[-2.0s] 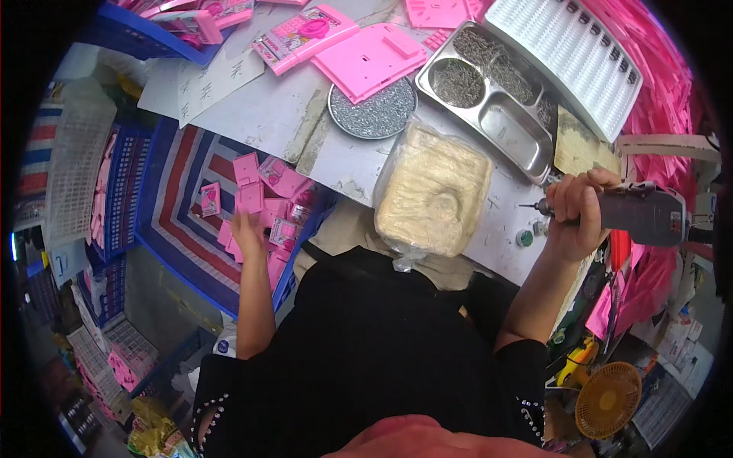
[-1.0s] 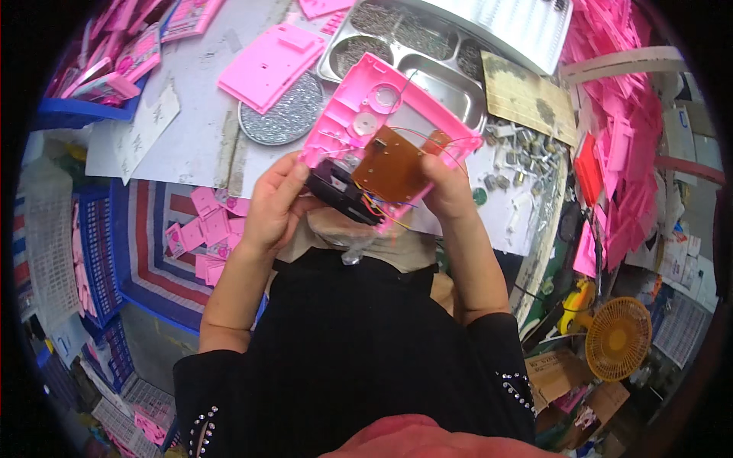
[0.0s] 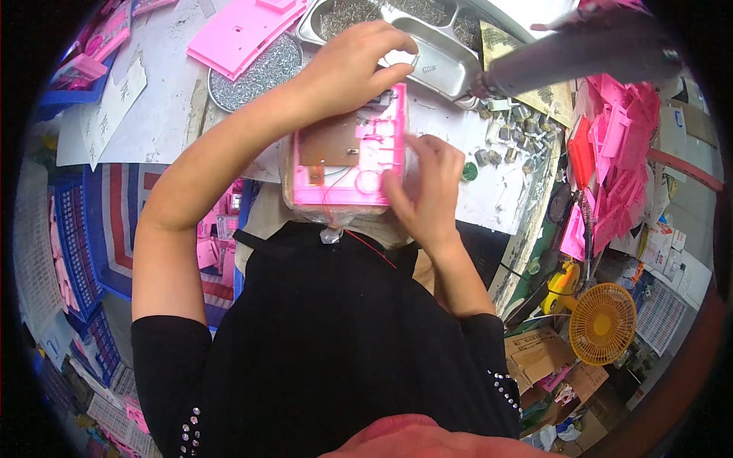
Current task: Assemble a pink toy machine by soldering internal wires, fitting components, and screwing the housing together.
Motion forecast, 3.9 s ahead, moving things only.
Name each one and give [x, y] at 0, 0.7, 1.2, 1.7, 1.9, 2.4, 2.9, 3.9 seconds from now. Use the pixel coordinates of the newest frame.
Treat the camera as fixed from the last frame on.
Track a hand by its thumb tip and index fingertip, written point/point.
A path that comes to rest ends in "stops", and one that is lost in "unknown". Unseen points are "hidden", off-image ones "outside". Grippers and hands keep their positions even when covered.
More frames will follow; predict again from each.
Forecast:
left hand: [405, 70]/[409, 50] [303, 218]/[312, 198] [330, 206]/[338, 192] [335, 207]/[348, 163] [321, 204]/[333, 163] [317, 207]/[332, 197] [322, 195]/[335, 184] [255, 249]/[264, 234]
right hand: [392, 173]/[408, 135] [373, 161]/[365, 143] [389, 161]/[374, 141] [371, 217]/[371, 197] [372, 187]/[376, 182] [352, 227]/[354, 213] [362, 229]/[369, 222] [387, 207]/[385, 198]

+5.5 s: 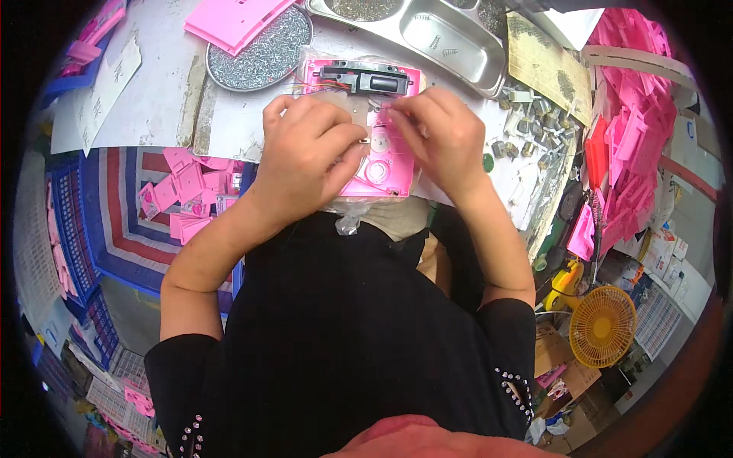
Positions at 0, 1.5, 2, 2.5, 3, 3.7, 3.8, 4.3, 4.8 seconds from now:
small round black speaker: hidden hidden hidden hidden hidden hidden [651, 52] [377, 170] [384, 170]
left hand: [355, 146]/[360, 138] [310, 161]/[305, 140] [309, 213]/[300, 213] [302, 207]/[296, 189] [312, 205]/[310, 195] [310, 207]/[309, 195] [312, 207]/[313, 194] [309, 201]/[310, 189] [300, 214]/[306, 189]
right hand: [391, 116]/[401, 112] [413, 173]/[398, 150] [329, 203]/[311, 177] [322, 202]/[322, 182] outside unknown

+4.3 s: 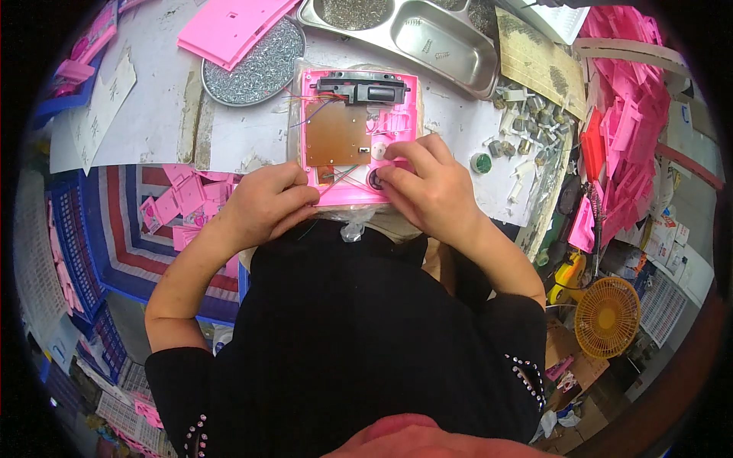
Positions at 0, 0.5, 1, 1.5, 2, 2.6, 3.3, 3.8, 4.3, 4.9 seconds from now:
white plastic latch: hidden hidden hidden [448, 182] [405, 203] [472, 185] [475, 199] [466, 177] [399, 149] [395, 148]
small metal spring: hidden hidden hidden [406, 172] [384, 201] [442, 180] [441, 197] [430, 171] hidden hidden
left hand: [312, 211]/[312, 199] [303, 224]/[309, 199] [432, 52]/[422, 42] [394, 169]/[405, 169] [378, 193]/[382, 194] [393, 141]/[390, 125] [384, 116]/[377, 110] [385, 130]/[383, 123] [359, 135]/[363, 127] [365, 139]/[366, 132]
right hand: [389, 182]/[388, 173] [475, 149]/[477, 132] [528, 128]/[533, 119] [424, 196]/[433, 165] [405, 218]/[404, 199] [464, 196]/[443, 170] [461, 209]/[452, 180] [457, 183]/[451, 155] [406, 167]/[402, 145] [401, 166]/[398, 144]

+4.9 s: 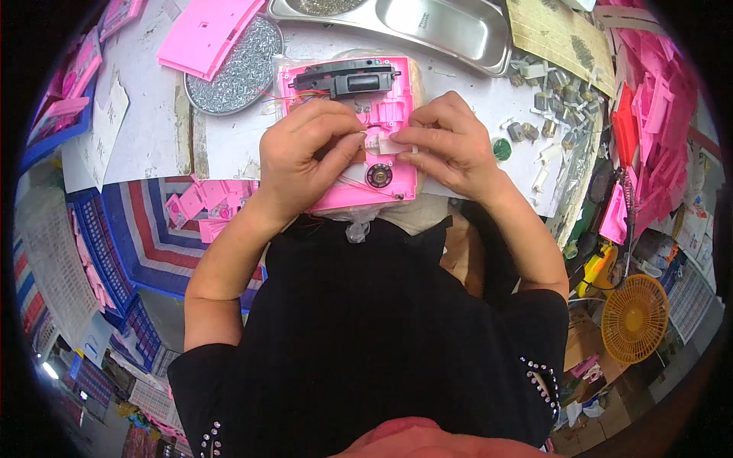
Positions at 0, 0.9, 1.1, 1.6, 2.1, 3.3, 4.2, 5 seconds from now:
small silver motor: hidden hidden [581, 142] [514, 125] [553, 174] [505, 145] [423, 165] [391, 185]
left hand: [358, 134]/[357, 128] [355, 165]/[363, 153] [350, 164]/[358, 154] [463, 149]/[467, 114] [569, 177]/[546, 171] [505, 120]/[513, 111] [402, 185]/[407, 149] [371, 184]/[370, 176]
right hand: [404, 159]/[397, 136] [442, 151]/[448, 126] [568, 126]/[571, 123] [511, 148]/[519, 136] [538, 183]/[554, 152] [501, 154]/[507, 137] [421, 184]/[422, 143] [401, 199]/[401, 184]

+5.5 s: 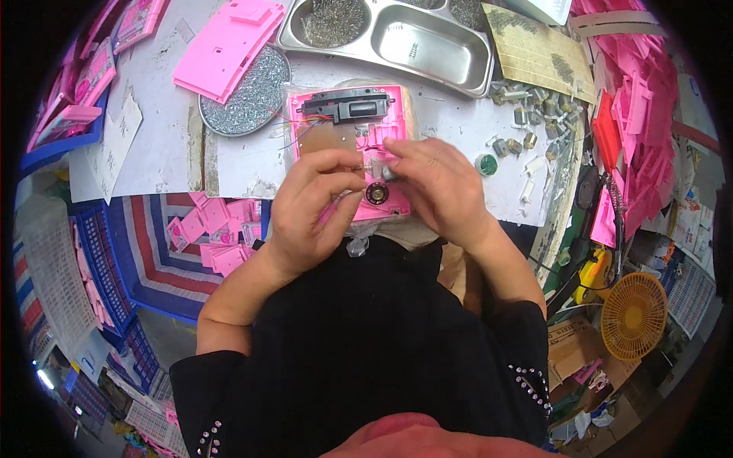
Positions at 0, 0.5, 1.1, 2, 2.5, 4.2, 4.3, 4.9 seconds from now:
small silver motor: [391, 172] [393, 136] [391, 135] [385, 136] [381, 136] [386, 135] stops
left hand: [354, 190]/[357, 176] [297, 169]/[293, 149] [313, 143]/[305, 116] [305, 154]/[299, 132] [329, 142]/[328, 110] [363, 144]/[369, 142] [364, 143]/[370, 142] [378, 145]/[375, 139]
right hand: [399, 181]/[395, 161] [400, 148]/[396, 127] [402, 140]/[401, 114] [376, 141]/[367, 128] [391, 135]/[388, 125] [400, 163]/[398, 151] [401, 161]/[399, 149] [619, 228]/[620, 223]

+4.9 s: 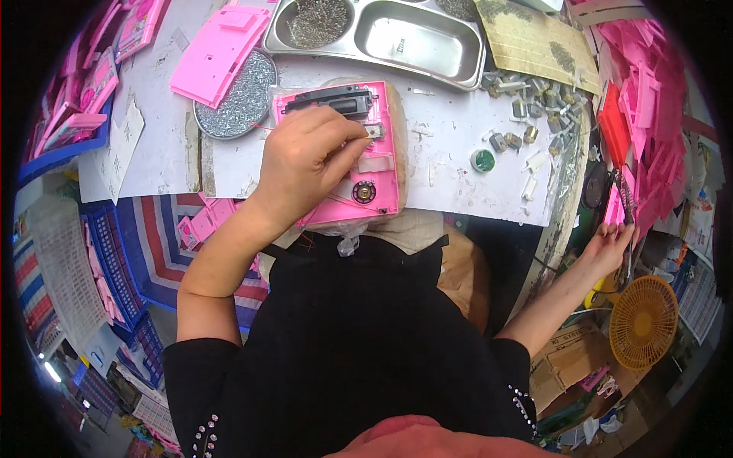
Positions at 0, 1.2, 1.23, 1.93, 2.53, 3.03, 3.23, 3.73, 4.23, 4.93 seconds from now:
black-handled soldering iron: [629, 223] [526, 185] [526, 185] [470, 176] [459, 174] [457, 170] [457, 170] [455, 171] [460, 174] [464, 171]
left hand: [362, 143]/[358, 137] [355, 170]/[355, 166] [355, 170]/[355, 167] [361, 142]/[357, 133] [361, 144]/[356, 137] [361, 146]/[357, 139] [361, 145]/[357, 138] [361, 145]/[357, 138] [361, 143]/[356, 138] [352, 143]/[361, 129]
right hand: [629, 228]/[630, 222] [521, 197]/[536, 177] [521, 196]/[536, 176] [438, 191]/[459, 168] [429, 191]/[444, 167] [430, 185]/[446, 165] [429, 186]/[446, 166] [425, 185]/[442, 166] [430, 188]/[446, 168] [435, 184]/[453, 166]

